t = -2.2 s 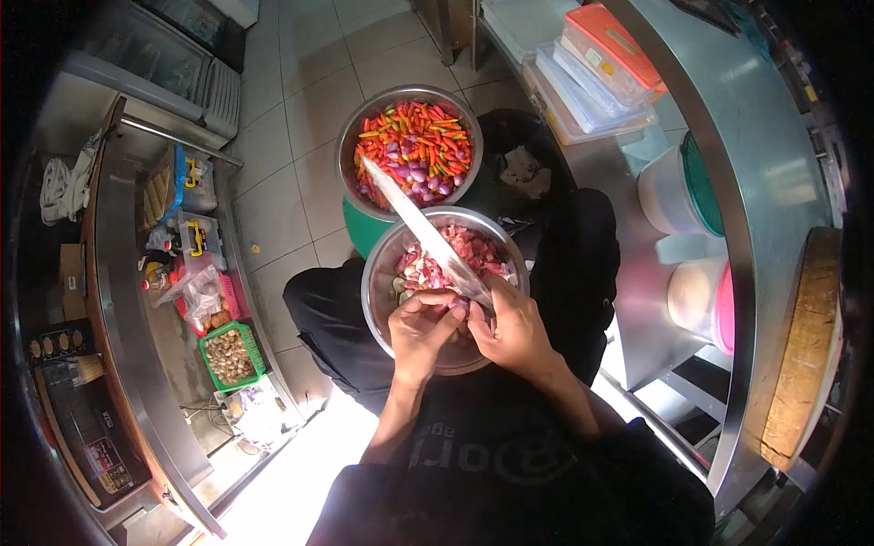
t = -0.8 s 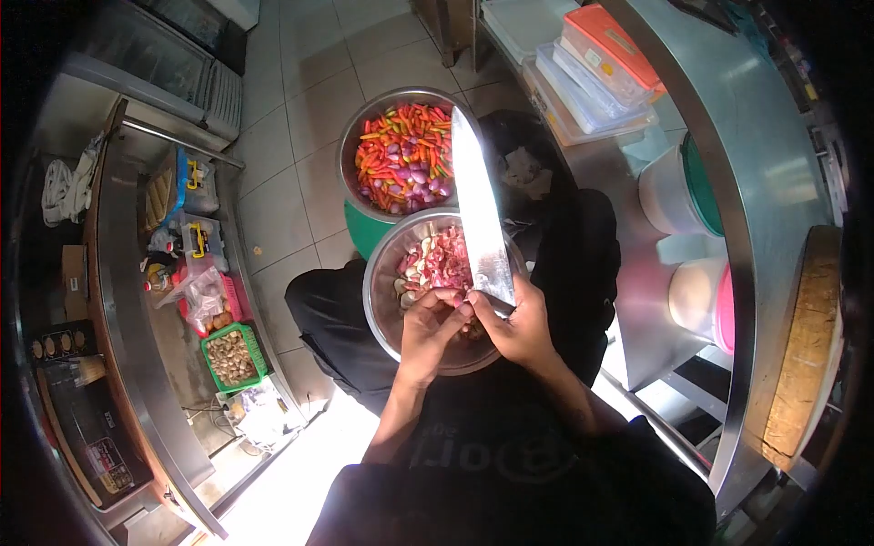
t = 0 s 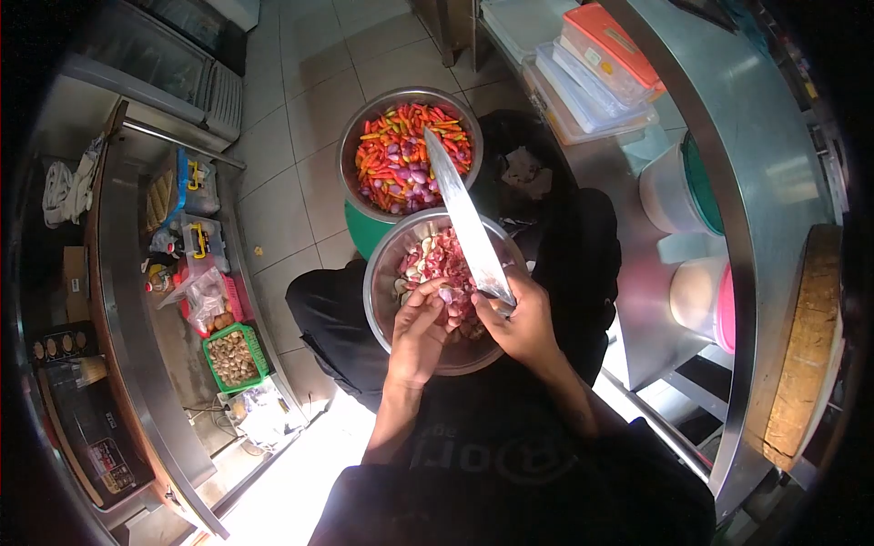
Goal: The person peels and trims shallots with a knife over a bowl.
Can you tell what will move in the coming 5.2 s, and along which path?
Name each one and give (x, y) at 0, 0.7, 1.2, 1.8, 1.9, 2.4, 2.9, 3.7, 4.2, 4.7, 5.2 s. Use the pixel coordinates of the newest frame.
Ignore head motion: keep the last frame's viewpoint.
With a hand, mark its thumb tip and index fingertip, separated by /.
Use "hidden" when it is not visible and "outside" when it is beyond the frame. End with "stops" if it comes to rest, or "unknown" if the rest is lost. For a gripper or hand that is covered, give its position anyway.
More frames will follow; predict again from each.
large kitchen knife: (470, 225) (443, 235) (472, 216) (428, 244) (420, 248) (421, 249) (422, 251) (440, 237) (419, 254) stops
left hand: (439, 301)/(444, 280) (455, 308)/(454, 286) (442, 301)/(446, 282) (452, 314)/(444, 291) (450, 313)/(443, 292) (459, 314)/(450, 298) (461, 314)/(446, 299) (451, 312)/(445, 290) (459, 314)/(447, 294) stops
right hand: (481, 295)/(486, 277) (474, 302)/(482, 289) (482, 296)/(485, 273) (475, 311)/(484, 286) (472, 315)/(479, 290) (474, 310)/(479, 292) (471, 313)/(478, 294) (476, 302)/(482, 284) (468, 317)/(476, 301) stops

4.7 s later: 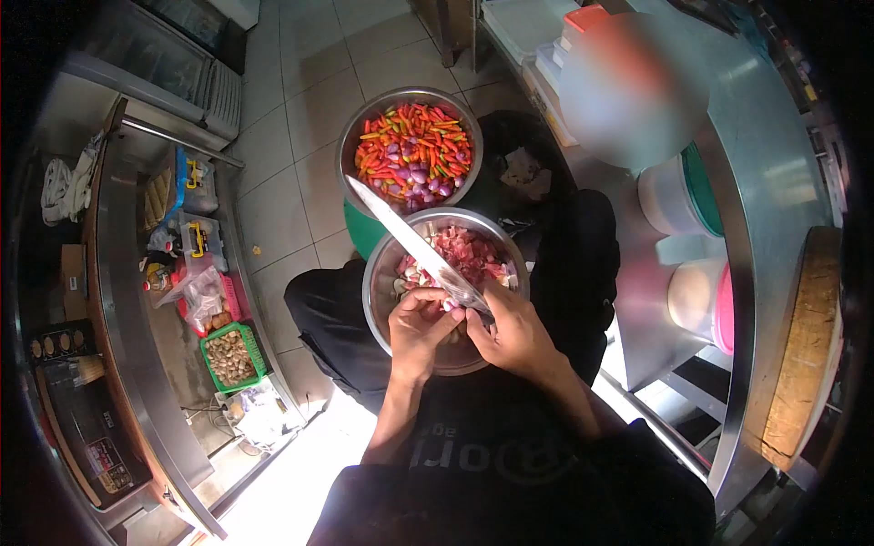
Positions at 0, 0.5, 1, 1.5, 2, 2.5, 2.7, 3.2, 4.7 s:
large kitchen knife: (421, 251) (416, 255) (425, 245) (426, 243) (457, 225) (424, 252) (431, 244) (455, 228) (453, 231)
left hand: (460, 312)/(447, 294) (461, 313)/(448, 295) (458, 312)/(446, 294) (458, 310)/(448, 294) (457, 315)/(450, 292) (458, 313)/(449, 294) (458, 313)/(451, 295) (457, 311)/(450, 290) (443, 303)/(453, 285)
right hand: (470, 316)/(477, 300) (472, 318)/(479, 303) (473, 314)/(479, 298) (472, 311)/(481, 295) (483, 300)/(493, 286) (475, 315)/(481, 301) (477, 314)/(484, 299) (484, 298)/(496, 291) (483, 303)/(484, 279)

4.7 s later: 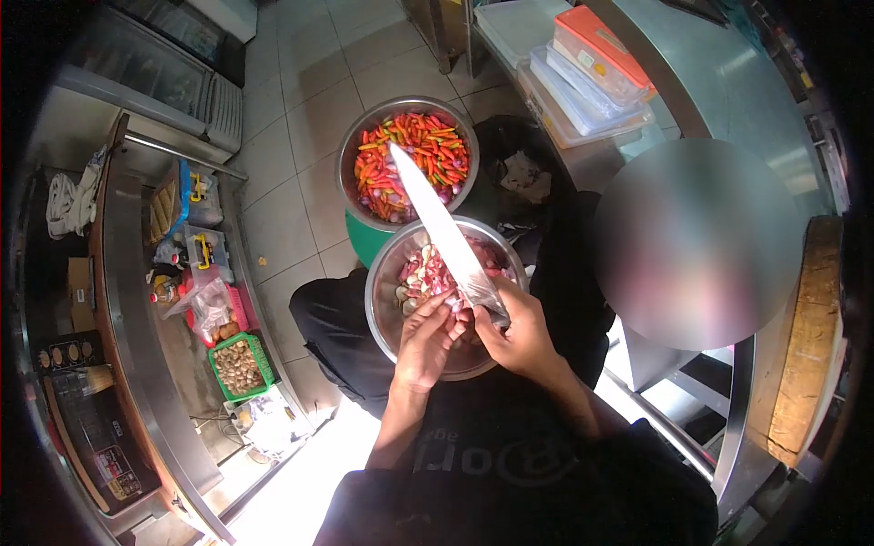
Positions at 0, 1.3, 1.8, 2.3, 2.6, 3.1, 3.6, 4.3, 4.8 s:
large kitchen knife: (448, 239) (430, 244) (446, 232) (417, 255) (409, 263) (440, 249) (461, 227) (441, 232) (430, 242)
small pinkish shallot: hidden hidden (438, 296) (443, 307) (439, 313) (443, 318) (436, 315) (411, 302) (439, 302)
left hand: (442, 309)/(451, 291) (439, 321)/(429, 263) (439, 299)/(438, 282) (442, 310)/(434, 297) (437, 313)/(434, 302) (449, 325)/(447, 313) (431, 321)/(435, 299) (409, 302)/(414, 296) (435, 305)/(438, 287)
right hand: (479, 308)/(480, 285) (453, 322)/(456, 301) (460, 313)/(471, 298) (470, 314)/(467, 294) (467, 322)/(461, 303) (463, 320)/(460, 296) (468, 311)/(469, 287) (462, 305)/(469, 296) (458, 314)/(461, 299)

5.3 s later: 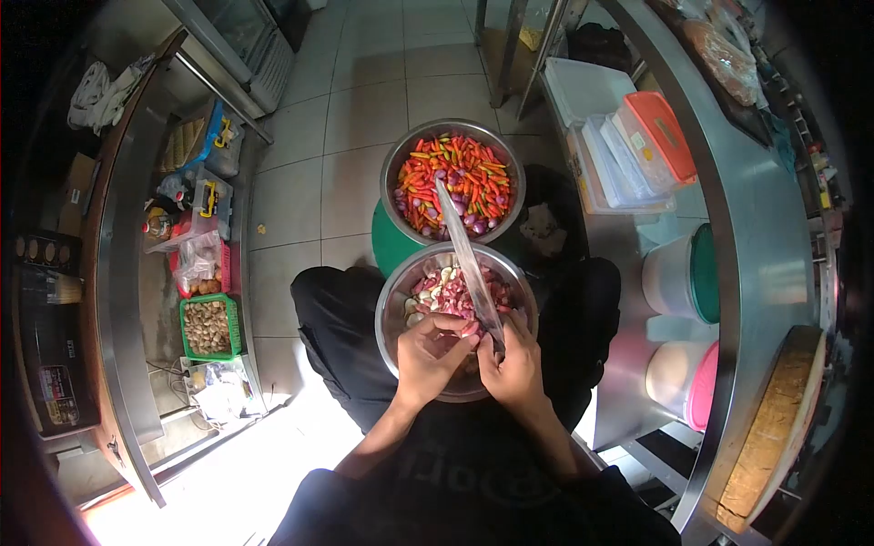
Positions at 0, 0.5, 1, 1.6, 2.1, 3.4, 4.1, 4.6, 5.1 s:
large kitchen knife: (471, 270) (471, 266) (500, 264) (455, 273) (453, 273) (520, 260) (465, 274) (467, 273) (482, 270)

